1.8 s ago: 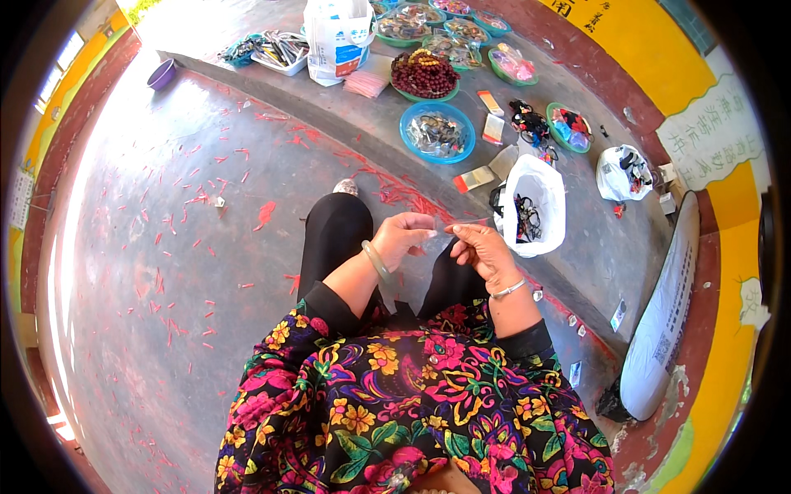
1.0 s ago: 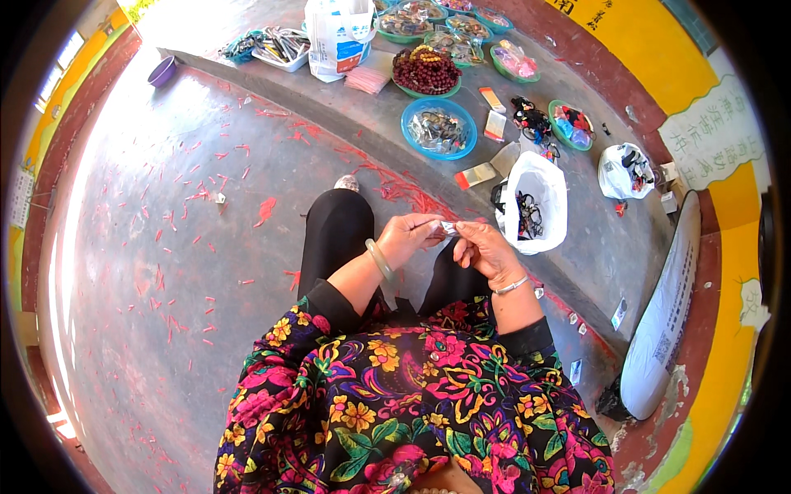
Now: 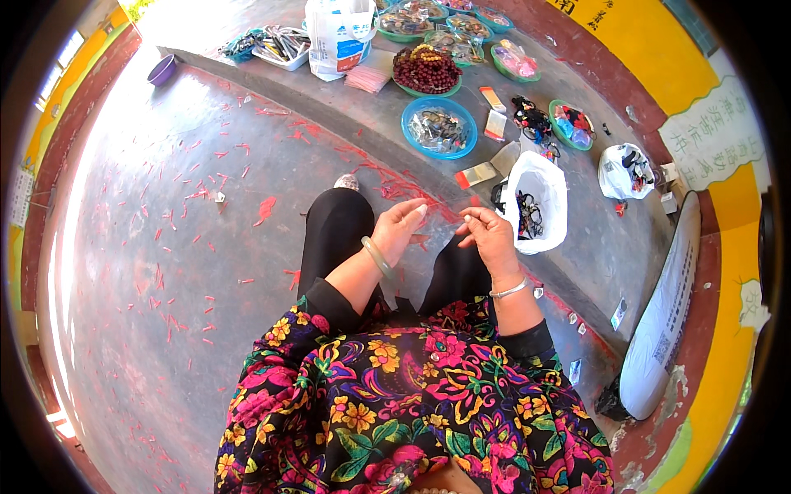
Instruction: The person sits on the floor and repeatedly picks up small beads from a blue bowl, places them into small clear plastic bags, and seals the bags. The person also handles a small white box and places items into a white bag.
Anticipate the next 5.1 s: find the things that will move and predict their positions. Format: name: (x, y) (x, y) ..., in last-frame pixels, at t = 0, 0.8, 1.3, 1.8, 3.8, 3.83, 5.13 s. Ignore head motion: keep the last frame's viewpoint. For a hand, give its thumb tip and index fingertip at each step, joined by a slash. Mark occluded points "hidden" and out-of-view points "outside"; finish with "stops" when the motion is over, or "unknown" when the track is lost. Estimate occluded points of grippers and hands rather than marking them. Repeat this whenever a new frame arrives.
small clear plastic bag: (426, 215) hidden hidden (440, 234) (448, 238) (448, 238) (432, 260)
white plastic bag of black hair ties: (533, 204) (533, 204) (533, 204) (531, 206) (558, 213) (559, 213) (565, 215)
left hand: (422, 208)/(427, 204) (419, 223)/(424, 221) (424, 229)/(429, 228) (438, 232)/(444, 233) (444, 233)/(452, 231) (443, 233)/(452, 231) (419, 258)/(433, 254)
right hand: (466, 219)/(461, 213) (437, 244)/(431, 231) (533, 225)/(528, 222) (526, 233)/(524, 234) (569, 212)/(573, 214) (568, 213)/(573, 215) (483, 262)/(477, 264)

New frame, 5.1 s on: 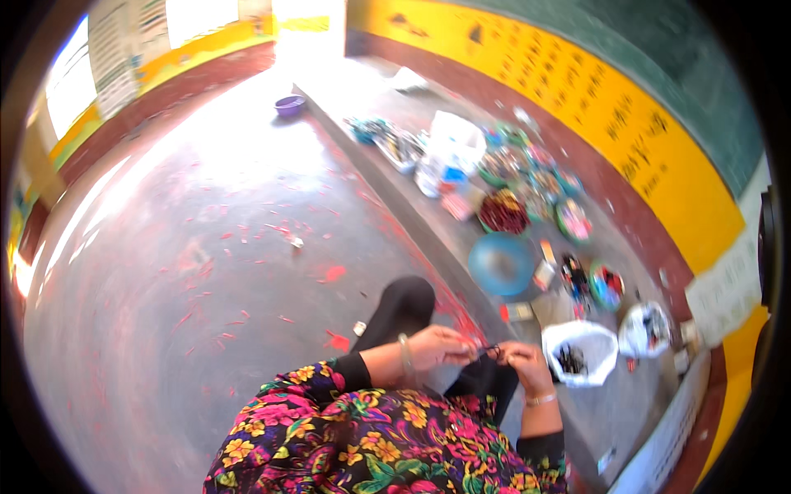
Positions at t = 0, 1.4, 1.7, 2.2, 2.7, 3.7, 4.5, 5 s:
black hair tie with bead: (491, 352) (480, 357) (485, 360) (488, 321) (480, 337) (472, 346) (479, 331) (479, 327)
left hand: (462, 345)/(472, 346) (463, 346)/(470, 350) (455, 337)/(457, 338) (466, 327)/(468, 332) (468, 336)/(467, 342) (460, 345)/(467, 350) (462, 333)/(470, 337) (466, 341)/(475, 336)
right hand: (509, 359)/(503, 360) (484, 360)/(482, 351) (494, 364)/(489, 356) (498, 329)/(495, 320) (486, 342)/(482, 334) (479, 350)/(474, 342) (493, 340)/(497, 318) (479, 348)/(478, 336)

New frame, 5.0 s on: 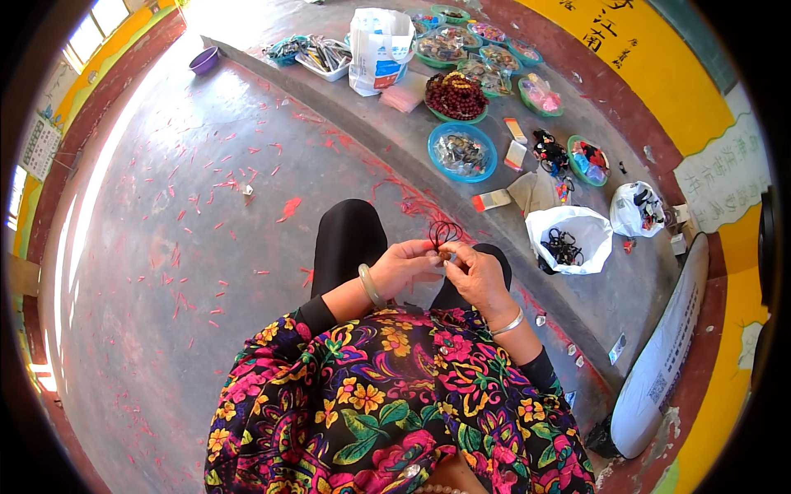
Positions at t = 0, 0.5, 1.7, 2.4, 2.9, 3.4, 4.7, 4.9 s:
black hair tie with bead: (445, 238) (443, 253) (443, 263) hidden hidden hidden (437, 260) (437, 265)
left hand: (433, 257)/(444, 248) (437, 268)/(449, 256) (435, 279)/(441, 270) (436, 279)/(441, 267) (436, 284)/(443, 272) (433, 278)/(441, 267) (425, 251)/(436, 254) (426, 251)/(435, 254)
right hand: (449, 264)/(446, 249) (450, 273)/(440, 268) (445, 278)/(437, 273) (453, 282)/(440, 275) (448, 289)/(436, 289) (445, 282)/(431, 277) (448, 254)/(444, 253) (447, 255)/(444, 255)

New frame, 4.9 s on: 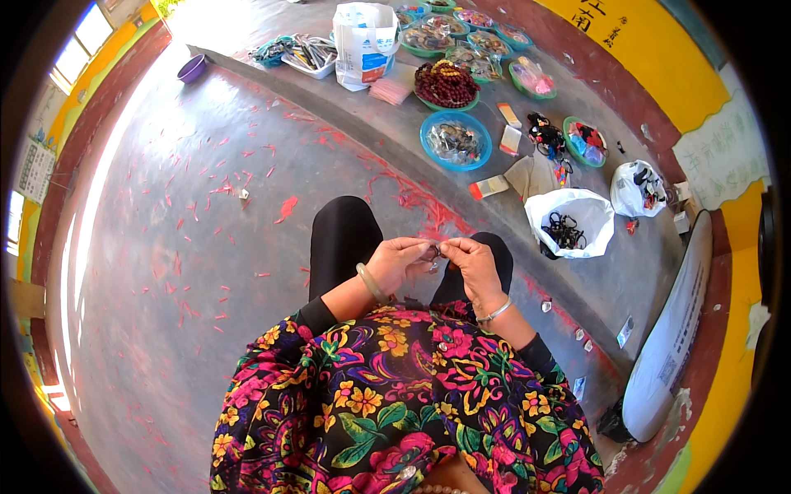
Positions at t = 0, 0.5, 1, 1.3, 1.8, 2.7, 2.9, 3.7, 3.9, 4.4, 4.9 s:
small clear plastic bag: (434, 257) (435, 254) (436, 259) (436, 256) (429, 259) (427, 271) stops
left hand: (422, 244)/(431, 246) (421, 244)/(430, 244) (417, 245)/(428, 243) (419, 246)/(429, 244) (426, 251)/(434, 254) (429, 265)/(431, 262) (427, 266)/(430, 263) (427, 267)/(431, 263) (427, 266)/(431, 261) (426, 256)/(428, 253) (426, 265)/(431, 257)
right hand: (443, 246)/(440, 246) (444, 246)/(440, 246) (447, 248)/(441, 249) (445, 250)/(441, 249) (435, 253)/(435, 246) (435, 260)/(435, 257) stops

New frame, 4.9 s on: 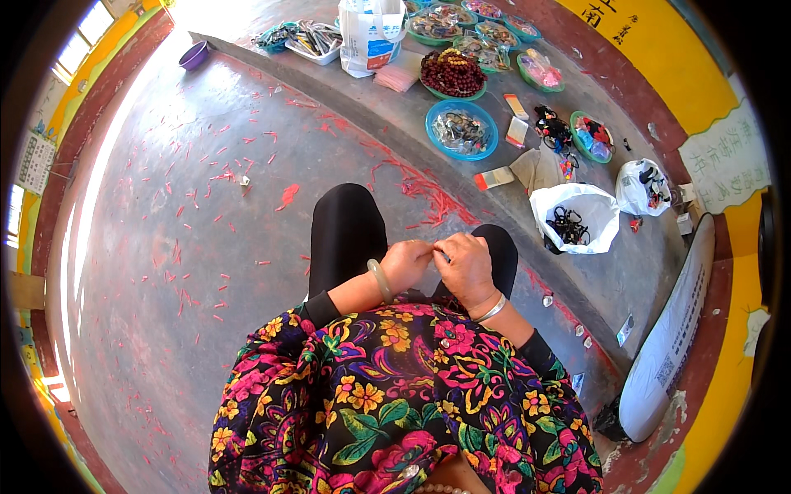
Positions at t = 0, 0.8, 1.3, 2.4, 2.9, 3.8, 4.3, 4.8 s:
small clear plastic bag: (431, 263) (429, 260) (406, 250) (408, 271) (410, 271) (407, 262) (419, 251) (422, 256)
black hair tie with bead: hidden (425, 262) (407, 249) (407, 274) (410, 273) (409, 262) (419, 254) (422, 261)
thin red adhesive backing strip: hidden (439, 244) (450, 218) hidden (462, 209) hidden hidden hidden
left hand: (431, 257)/(436, 248) (428, 249)/(432, 252) (400, 235)/(408, 237) (407, 250)/(414, 255) (407, 249)/(415, 253) (404, 243)/(412, 248) (409, 233)/(419, 235) (414, 240)/(420, 239)
right hand: (439, 253)/(439, 248) (446, 244)/(446, 243) (461, 214)/(460, 212) (475, 195)/(470, 179) (479, 202)/(472, 183) (504, 198)/(497, 192) (432, 243)/(430, 235) (432, 243)/(428, 237)

